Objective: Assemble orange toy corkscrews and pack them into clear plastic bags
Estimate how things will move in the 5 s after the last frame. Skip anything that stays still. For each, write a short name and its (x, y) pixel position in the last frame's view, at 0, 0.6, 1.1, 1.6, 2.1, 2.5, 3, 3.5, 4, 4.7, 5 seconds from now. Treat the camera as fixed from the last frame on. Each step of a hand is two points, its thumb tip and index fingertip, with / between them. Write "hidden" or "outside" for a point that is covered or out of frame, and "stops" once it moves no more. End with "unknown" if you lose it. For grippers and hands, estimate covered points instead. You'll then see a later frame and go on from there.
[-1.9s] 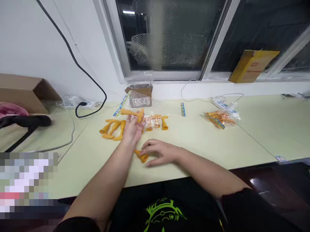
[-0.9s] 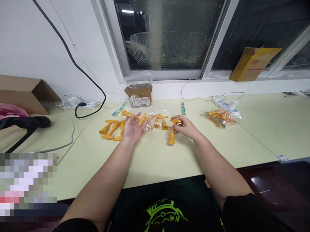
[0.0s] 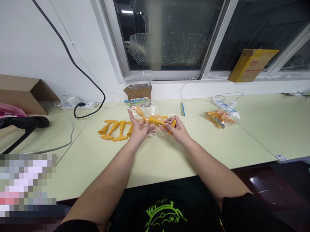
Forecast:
clear plastic bag with colorful header: (147, 117) (150, 122) (147, 116) (150, 110) (146, 117) (138, 120) (134, 116) (137, 114) (144, 116) (152, 119) (153, 119)
orange toy corkscrew: (141, 114) (143, 116) (141, 112) (145, 115) (140, 114) (135, 117) (133, 114) (137, 115) (142, 117) (147, 120) (149, 121)
orange toy corkscrew: (161, 122) (157, 125) (159, 124) (163, 130) (161, 125) (172, 118) (166, 123) (167, 117) (169, 116) (162, 118) (160, 116)
left hand: (153, 123)/(134, 113) (149, 118)/(154, 120) (156, 127)/(152, 123) (160, 135)/(156, 127) (152, 122)/(151, 117) (145, 119)/(139, 112) (149, 121)/(128, 107) (153, 124)/(130, 108) unknown
right hand: (166, 124)/(172, 123) (164, 130)/(166, 130) (164, 128)/(166, 121) (165, 127)/(167, 127) (167, 124)/(165, 123) (177, 118)/(178, 117) (174, 122)/(175, 120) (176, 119)/(176, 118) (175, 119)/(174, 117) (166, 123)/(166, 120) (166, 121)/(167, 122)

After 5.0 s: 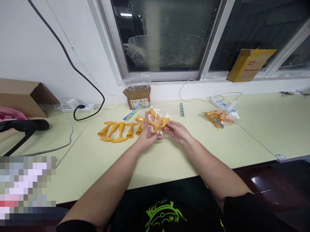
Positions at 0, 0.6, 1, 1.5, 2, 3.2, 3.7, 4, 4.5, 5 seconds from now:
clear plastic bag with colorful header: (152, 121) (152, 118) (151, 126) (152, 129) (152, 121) (141, 115) (147, 120) (144, 121) (139, 121) (140, 121)
orange toy corkscrew: (148, 122) (149, 122) (147, 129) (150, 132) (152, 123) hidden (143, 121) (140, 121) stops
orange toy corkscrew: (158, 117) (157, 118) (152, 124) (153, 128) (153, 118) hidden (144, 117) (141, 116) (138, 117) (138, 117)
orange toy corkscrew: (163, 126) (163, 126) (163, 126) (163, 126) (163, 126) (163, 126) (163, 126) (163, 126) (165, 121) (176, 118)
left hand: (162, 133)/(143, 114) (162, 135)/(146, 115) (165, 139)/(153, 118) (168, 145)/(157, 121) (159, 127)/(141, 115) unknown
right hand: (165, 122)/(166, 122) (166, 123)/(166, 118) (164, 124)/(162, 123) (162, 129)/(163, 126) (168, 123)/(169, 124) (159, 127)/(160, 129) (159, 127)/(157, 126) (168, 113)/(167, 117) (165, 126)/(167, 128) (181, 113)/(181, 109)

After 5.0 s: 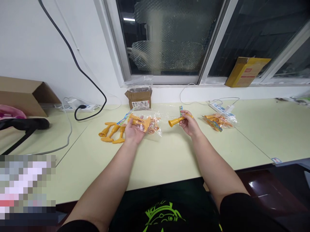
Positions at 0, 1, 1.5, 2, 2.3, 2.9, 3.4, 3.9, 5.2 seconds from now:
clear plastic bag with colorful header: (141, 122) (142, 123) (145, 124) (149, 122) (152, 122) (139, 118) (145, 121) (144, 120) (146, 120)
orange toy corkscrew: (139, 122) (140, 123) (143, 124) (147, 125) (150, 126) (136, 121) (143, 124) (142, 123) hidden
orange toy corkscrew: (139, 119) (140, 119) (143, 120) (148, 120) (152, 121) (137, 116) (143, 119) (143, 118) hidden
orange toy corkscrew: (176, 121) (175, 123) (161, 120) (157, 119) (156, 117) (140, 112) (147, 115) (146, 115) hidden
orange toy corkscrew: (156, 125) (156, 125) (156, 125) (156, 125) (156, 125) (156, 125) (164, 127) (179, 117) (156, 118)
left hand: (133, 118)/(139, 114) (132, 119)/(139, 115) (134, 118)/(141, 114) (140, 119)/(150, 115) (144, 120)/(154, 117) (127, 117)/(135, 110) (134, 118)/(143, 113) (133, 118)/(141, 114) (142, 119)/(148, 114)
right hand: (182, 115)/(182, 112) (182, 113)/(181, 113) (169, 123)/(173, 120) (162, 125)/(164, 123) (162, 123)/(163, 127) (162, 128)/(159, 123) (167, 131)/(168, 129) (182, 115)/(187, 108) (164, 121)/(163, 121)

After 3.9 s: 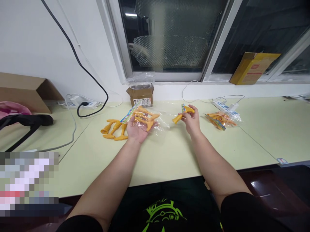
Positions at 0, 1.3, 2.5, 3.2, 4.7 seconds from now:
clear plastic bag with colorful header: (145, 118) (148, 117) (151, 120) (142, 118) (147, 119)
orange toy corkscrew: (181, 115) (157, 116) (153, 115) (144, 112) hidden
orange toy corkscrew: hidden hidden hidden (154, 125) (164, 125)
left hand: (134, 116)/(142, 111) (143, 117)/(149, 112) (148, 119)/(155, 116) (136, 115)/(144, 111) (145, 117)/(149, 115)
right hand: (184, 113)/(189, 106) (166, 119)/(164, 119) (163, 124)/(163, 124) (159, 133)/(152, 125) (165, 122)/(164, 121)

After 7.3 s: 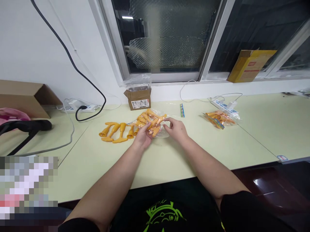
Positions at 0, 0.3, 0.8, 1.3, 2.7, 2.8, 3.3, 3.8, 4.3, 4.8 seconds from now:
clear plastic bag with colorful header: (151, 122) (152, 122) (156, 126) (160, 127) (164, 124) (160, 120) (166, 124) (163, 129) (162, 133) (162, 135)
left hand: (152, 123)/(153, 119) (151, 123)/(155, 120) (153, 123)/(156, 122) (152, 122)/(159, 121) (154, 123)/(151, 125) (152, 121)/(149, 124) (162, 130)/(158, 123) (164, 133)/(161, 125) (155, 123)/(153, 126) (157, 124)/(153, 123)
right hand: (165, 125)/(163, 122) (167, 123)/(167, 118) (171, 117)/(172, 120) (175, 114)/(177, 117) (188, 99)/(177, 106) (181, 107)/(172, 112) (169, 117)/(172, 114) (169, 118)/(167, 117) (170, 116)/(166, 121) (171, 116)/(170, 120)

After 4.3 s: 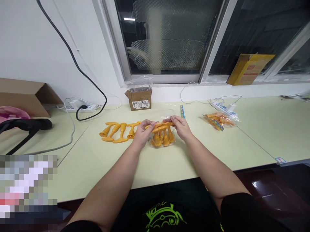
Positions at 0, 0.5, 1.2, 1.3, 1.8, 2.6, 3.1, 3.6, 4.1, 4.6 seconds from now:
clear plastic bag with colorful header: (162, 133) (163, 136) (165, 134) (167, 134) (194, 132) (192, 113) (198, 109) (204, 111) stops
left hand: (156, 123)/(153, 126) (157, 125)/(153, 124) (160, 133)/(156, 122) (158, 132)/(154, 122) (160, 138)/(162, 135) stops
right hand: (171, 117)/(166, 122) (172, 117)/(170, 121) (158, 159)/(154, 151) (159, 154)/(156, 151) (186, 131)/(184, 127) (190, 116)/(190, 116) (189, 117)/(192, 112) (192, 115)/(196, 112) (192, 117)/(193, 113) (171, 121)/(172, 117)

